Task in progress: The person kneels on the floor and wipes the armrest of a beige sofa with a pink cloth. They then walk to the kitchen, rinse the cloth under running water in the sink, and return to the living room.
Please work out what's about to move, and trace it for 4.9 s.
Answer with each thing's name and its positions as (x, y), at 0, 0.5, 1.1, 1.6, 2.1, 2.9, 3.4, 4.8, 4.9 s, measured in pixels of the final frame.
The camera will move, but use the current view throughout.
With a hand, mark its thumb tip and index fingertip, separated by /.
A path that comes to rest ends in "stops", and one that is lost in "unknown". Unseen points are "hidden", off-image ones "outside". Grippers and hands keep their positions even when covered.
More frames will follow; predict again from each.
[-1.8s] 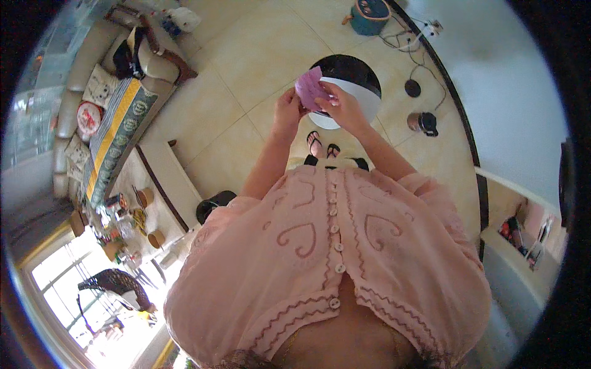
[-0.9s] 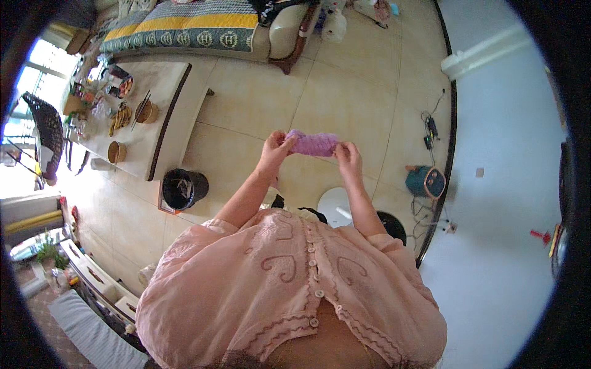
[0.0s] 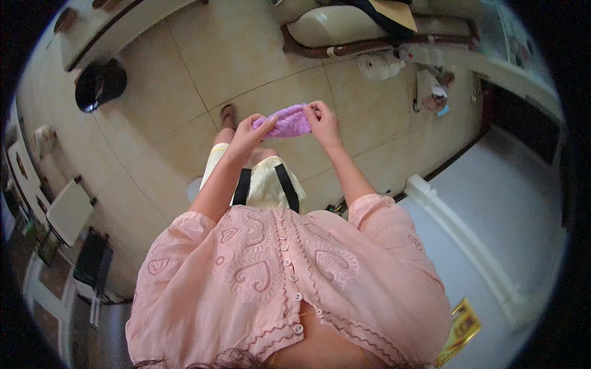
pink cloth: (286, 123) (300, 81) (307, 61) (283, 39) (284, 41) (291, 50) (311, 51) (287, 51) (289, 48)
left hand: (275, 119)/(272, 124) (291, 80)/(293, 83) (324, 60)/(317, 54) (297, 44)/(296, 41) (298, 44)/(296, 40) (300, 55)/(297, 46) (319, 65)/(315, 52) (296, 50)/(294, 45) (299, 50)/(298, 44)
right hand: (305, 109)/(308, 110) (323, 60)/(322, 59) (295, 31)/(295, 30) (325, 53)/(319, 50) (319, 49)/(311, 46) (332, 57)/(322, 55) (332, 54)/(331, 49) (310, 45)/(300, 45) (311, 46)/(301, 46)

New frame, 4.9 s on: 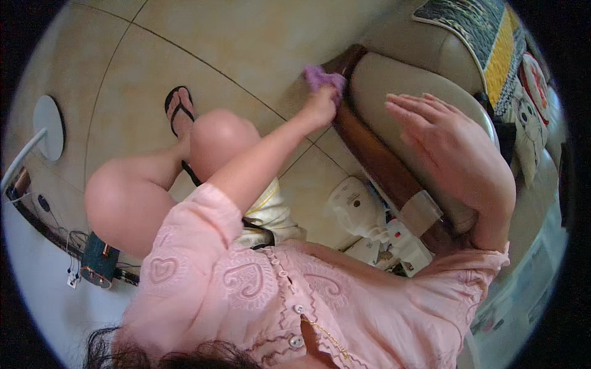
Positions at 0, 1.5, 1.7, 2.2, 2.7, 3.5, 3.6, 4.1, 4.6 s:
pink cloth: (325, 81) (327, 72) (340, 55) (346, 51) (343, 54) (326, 70) (323, 73) (329, 102) (322, 87)
left hand: (331, 100)/(338, 93) (325, 72)/(327, 66) (323, 30)/(345, 38) (324, 89)/(322, 80) (299, 90)/(298, 80) (282, 75)/(280, 66) (281, 71)/(281, 64) (257, 67)/(257, 59) (258, 67)/(258, 58)
right hand: (412, 136)/(394, 105) (406, 110)/(387, 87) (356, 56)/(342, 36) (356, 61)/(345, 55) (361, 69)/(338, 60) (342, 76)/(325, 69) (330, 81)/(315, 77) (342, 103)/(323, 108) (332, 91)/(314, 90)

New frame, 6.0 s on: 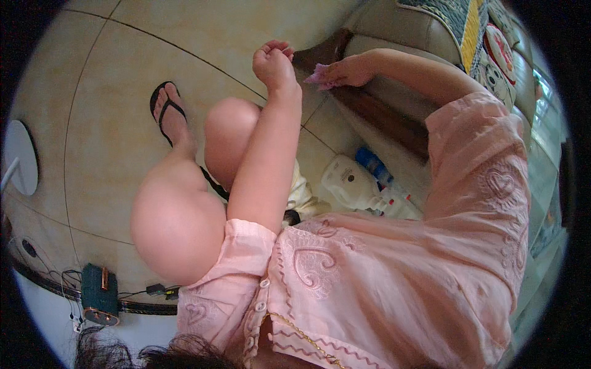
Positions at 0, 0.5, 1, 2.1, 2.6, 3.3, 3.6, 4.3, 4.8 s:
pink cloth: (319, 77) (332, 71) (372, 99) (354, 67) (417, 114) (368, 98) (336, 73) (342, 79) (330, 61)
left hand: (276, 51)/(277, 42) (282, 53)/(285, 43) (282, 52)/(288, 43) (355, 62)/(353, 60) (407, 124)/(409, 118) (363, 98)/(365, 98) (338, 73)/(334, 67) (342, 80)/(338, 77) (320, 54)/(323, 47)
right hand: (334, 85)/(314, 84) (350, 81)/(335, 79) (391, 105)/(388, 104) (377, 68)/(357, 55) (388, 33)/(371, 28) (395, 62)/(397, 59) (397, 64)/(397, 58) (408, 61)/(403, 49) (409, 48)/(398, 41)

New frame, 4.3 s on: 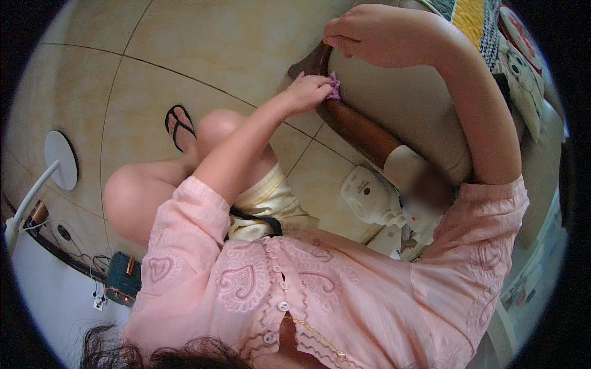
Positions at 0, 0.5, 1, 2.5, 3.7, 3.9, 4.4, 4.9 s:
pink cloth: (332, 88) (326, 71) (322, 59) (325, 77) (370, 122) (395, 138) (406, 144) (412, 167)
left hand: (329, 89)/(331, 86) (319, 64)/(324, 57) (316, 67)/(326, 63) (319, 84)/(328, 78) (349, 129)/(375, 118) (376, 152)/(402, 141) (377, 155)/(412, 144) (388, 177)/(422, 169)
right hand: (364, 53)/(358, 42) (314, 39)/(313, 37) (346, 17)/(340, 9) (408, 74)/(400, 57) (412, 67)/(401, 57) (405, 62)/(396, 52) (414, 33)/(403, 26) (488, 163)/(476, 123)

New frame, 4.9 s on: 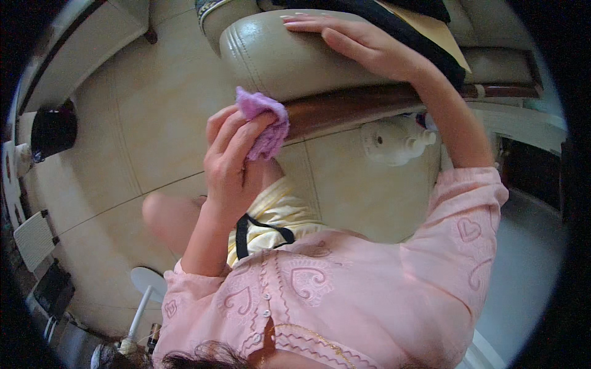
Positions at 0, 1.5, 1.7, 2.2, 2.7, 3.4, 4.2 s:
pink cloth: (264, 123) (352, 93) (344, 95) (400, 78) (424, 78) (435, 68) (440, 70)
left hand: (258, 144)/(268, 117) (338, 107)/(356, 66) (342, 97)/(347, 53) (295, 47)/(302, 31) (294, 47)/(303, 31) (296, 47)/(304, 32) (293, 44)/(299, 29)
right hand: (323, 36)/(295, 28) (362, 117)/(365, 87) (337, 119)/(346, 91) (398, 95)/(404, 82) (429, 86)/(426, 76) (435, 65)/(442, 63) (445, 78)/(452, 63)

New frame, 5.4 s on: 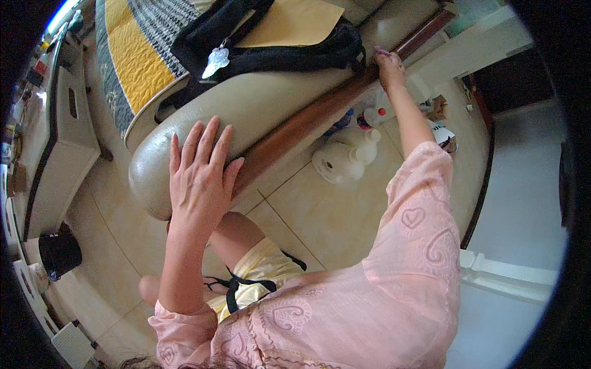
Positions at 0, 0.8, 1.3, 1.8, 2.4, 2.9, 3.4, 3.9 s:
pink cloth: (380, 53) (336, 81) (274, 127) (304, 145) (330, 155) (386, 56) (376, 64) (320, 86)
left hand: (230, 157)/(228, 128) (229, 152)/(225, 123) (218, 150)/(224, 124) (225, 148)/(226, 124) (225, 149)/(226, 124) (221, 153)/(223, 126) (213, 156)/(221, 127) (215, 154)/(223, 125)
right hand: (383, 60)/(376, 53) (340, 92)/(328, 85) (288, 150)/(277, 127) (326, 137)/(318, 119) (340, 147)/(347, 138) (396, 56)/(403, 50) (369, 61)/(371, 59) (322, 103)/(319, 95)

